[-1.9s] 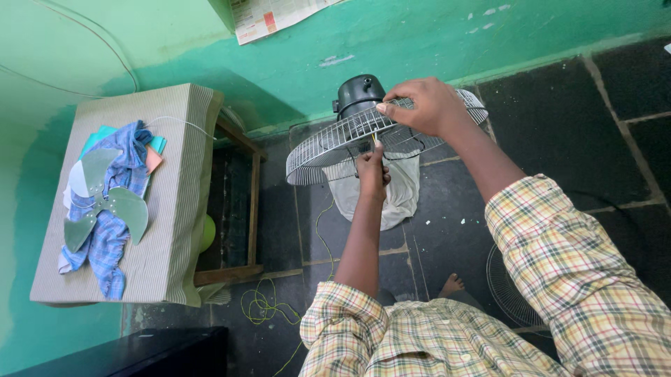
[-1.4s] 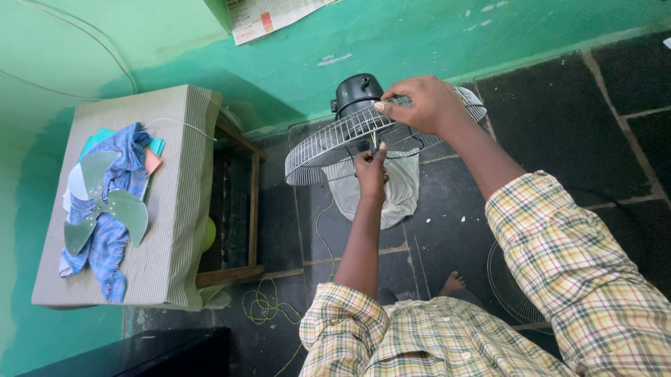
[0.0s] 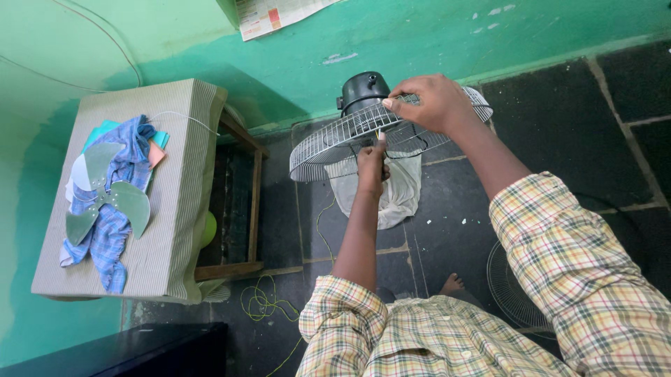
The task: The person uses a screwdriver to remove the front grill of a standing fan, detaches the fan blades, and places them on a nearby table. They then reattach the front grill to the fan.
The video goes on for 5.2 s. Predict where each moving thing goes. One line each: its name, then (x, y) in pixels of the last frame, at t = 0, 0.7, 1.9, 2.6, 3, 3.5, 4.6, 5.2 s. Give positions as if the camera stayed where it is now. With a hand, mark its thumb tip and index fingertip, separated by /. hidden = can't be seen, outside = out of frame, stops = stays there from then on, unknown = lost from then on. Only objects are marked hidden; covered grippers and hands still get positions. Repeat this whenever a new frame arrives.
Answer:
left hand: (380, 137)/(382, 152) (375, 140)/(383, 149) (383, 150)/(382, 142) (385, 143)/(394, 145) (392, 140)/(390, 147) (388, 141)/(391, 151) (376, 142)/(388, 145) (383, 142)/(381, 149)

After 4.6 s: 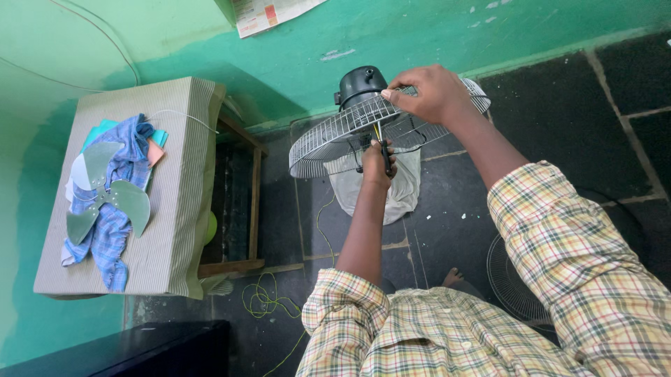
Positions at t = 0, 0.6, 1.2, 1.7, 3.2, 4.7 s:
black-handled screwdriver: (384, 152) (381, 149) (383, 146) (385, 150) (372, 168) (407, 132)
left hand: (375, 139)/(386, 141) (381, 138)/(379, 145) (381, 142)/(387, 147) (374, 139)/(391, 146) (361, 152)/(373, 160) (396, 102)/(382, 77)
right hand: (385, 97)/(393, 91) (386, 96)/(393, 91) (385, 95)/(393, 89) (386, 96)/(394, 91) (390, 128)/(392, 106) (404, 140)/(402, 126)

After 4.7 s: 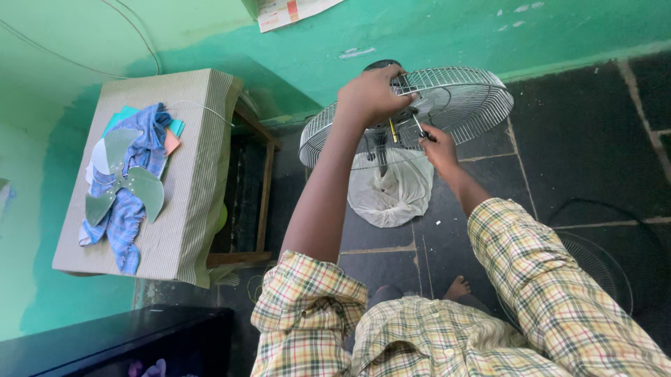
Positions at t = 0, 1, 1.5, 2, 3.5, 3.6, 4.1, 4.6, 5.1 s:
black-handled screwdriver: (423, 132) (422, 132) (423, 130) (421, 135) (419, 143) stops
left hand: (413, 97)/(400, 72) (407, 101)/(398, 74) (411, 106)/(399, 76) (408, 107)/(397, 76) (400, 106)/(400, 77) (399, 107)/(398, 78) (399, 106)/(398, 77) (400, 108)/(398, 80) (396, 111)/(397, 82)
right hand: (418, 140)/(418, 126) (417, 138)/(420, 123) (419, 138)/(420, 122) (415, 143)/(418, 127) (420, 132)/(413, 142) (415, 136)/(417, 140) (418, 133)/(421, 137) stops

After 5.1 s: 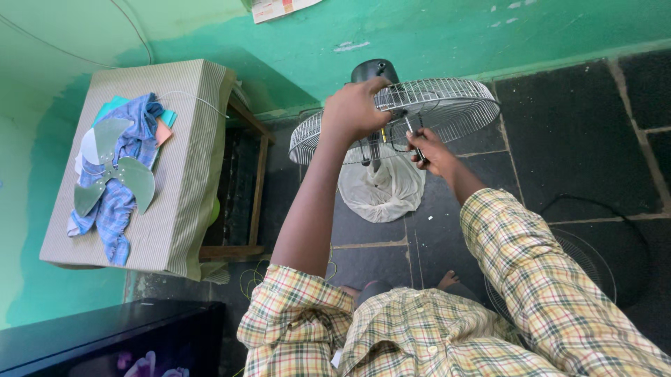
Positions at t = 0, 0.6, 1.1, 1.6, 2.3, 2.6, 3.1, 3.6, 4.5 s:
right hand: (413, 133)/(415, 138) (420, 126)/(413, 146) (406, 133)/(403, 144) (403, 138)/(404, 144) (404, 140)/(413, 144) (412, 135)/(401, 143) (403, 130)/(400, 142) (412, 140)/(411, 141) (415, 139)/(415, 144)

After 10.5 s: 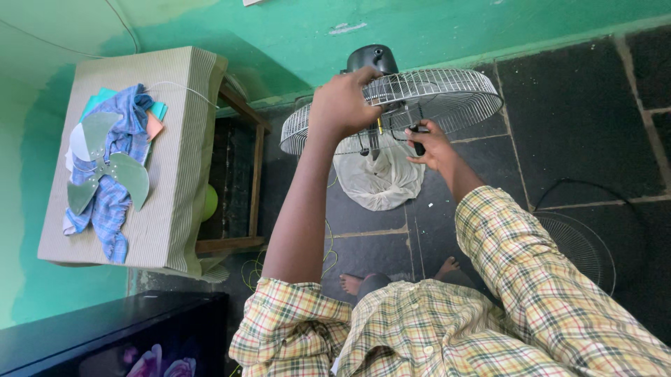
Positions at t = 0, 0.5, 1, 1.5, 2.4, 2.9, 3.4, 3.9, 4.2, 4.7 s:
black-handled screwdriver: (414, 134) (414, 144) (410, 138) (410, 134) (410, 137) (409, 129) (409, 128) (412, 126) (405, 120) (410, 133)

